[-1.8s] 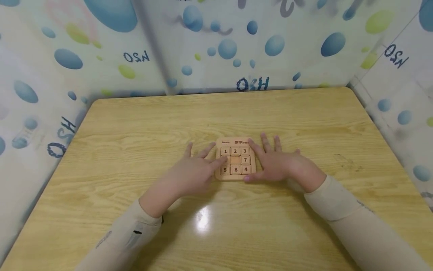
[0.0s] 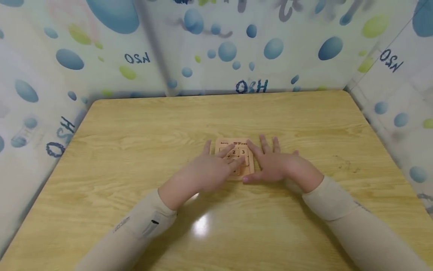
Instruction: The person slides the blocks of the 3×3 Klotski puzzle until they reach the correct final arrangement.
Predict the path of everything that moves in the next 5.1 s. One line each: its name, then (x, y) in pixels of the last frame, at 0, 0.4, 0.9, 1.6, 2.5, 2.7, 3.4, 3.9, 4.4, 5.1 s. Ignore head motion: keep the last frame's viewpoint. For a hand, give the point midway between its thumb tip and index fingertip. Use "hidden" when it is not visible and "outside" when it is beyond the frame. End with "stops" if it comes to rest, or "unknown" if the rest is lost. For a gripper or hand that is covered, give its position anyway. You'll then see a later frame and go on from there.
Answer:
wooden number 7 tile: (234, 160) (234, 160) (234, 160) (234, 160) (234, 160) (234, 160) (224, 161) stops
wooden number 4 tile: (244, 161) (244, 160) (244, 160) (244, 160) (244, 160) (244, 160) (244, 160) (235, 161) stops
wooden number 8 tile: (235, 172) (235, 172) (241, 170) (245, 170) (245, 170) (245, 170) (245, 170) (245, 170) (245, 170) (244, 161)
wooden number 6 tile: (224, 161) (224, 161) hidden hidden (226, 159) (227, 166) stops
left hand: (231, 168) (214, 171) (229, 179) (220, 174) (215, 174) (210, 181) (215, 174) (226, 174) (212, 172) (229, 174)

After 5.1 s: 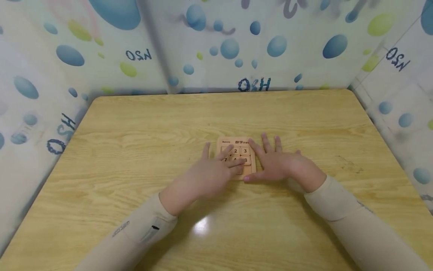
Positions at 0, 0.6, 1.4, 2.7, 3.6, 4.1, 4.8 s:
wooden number 7 tile: (226, 160) (226, 160) (226, 160) (226, 168) stops
wooden number 4 tile: (235, 159) (235, 159) (235, 159) (235, 159) (225, 160) stops
wooden number 5 tile: (236, 170) (236, 170) (246, 170) stops
left hand: (231, 173) (223, 179) (215, 171) (220, 174) (212, 171) stops

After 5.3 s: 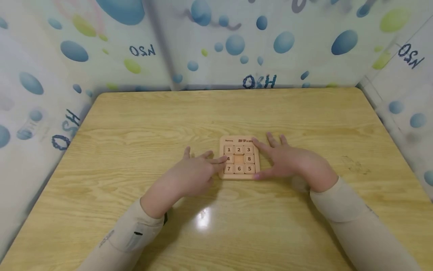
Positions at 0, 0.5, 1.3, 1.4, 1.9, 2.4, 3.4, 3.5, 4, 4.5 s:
wooden number 8 tile: (249, 159) (249, 159) (249, 159) (250, 159) (240, 160) (239, 159) (240, 168) stops
wooden number 5 tile: (250, 169) (250, 169) (250, 169) (250, 169) (250, 169) (250, 160) (249, 159) (248, 159) (237, 159) (237, 159)
left hand: (217, 170) (216, 169) (237, 175) (240, 173) (234, 174) (239, 174) (233, 178) (236, 173) (220, 169) (231, 175)

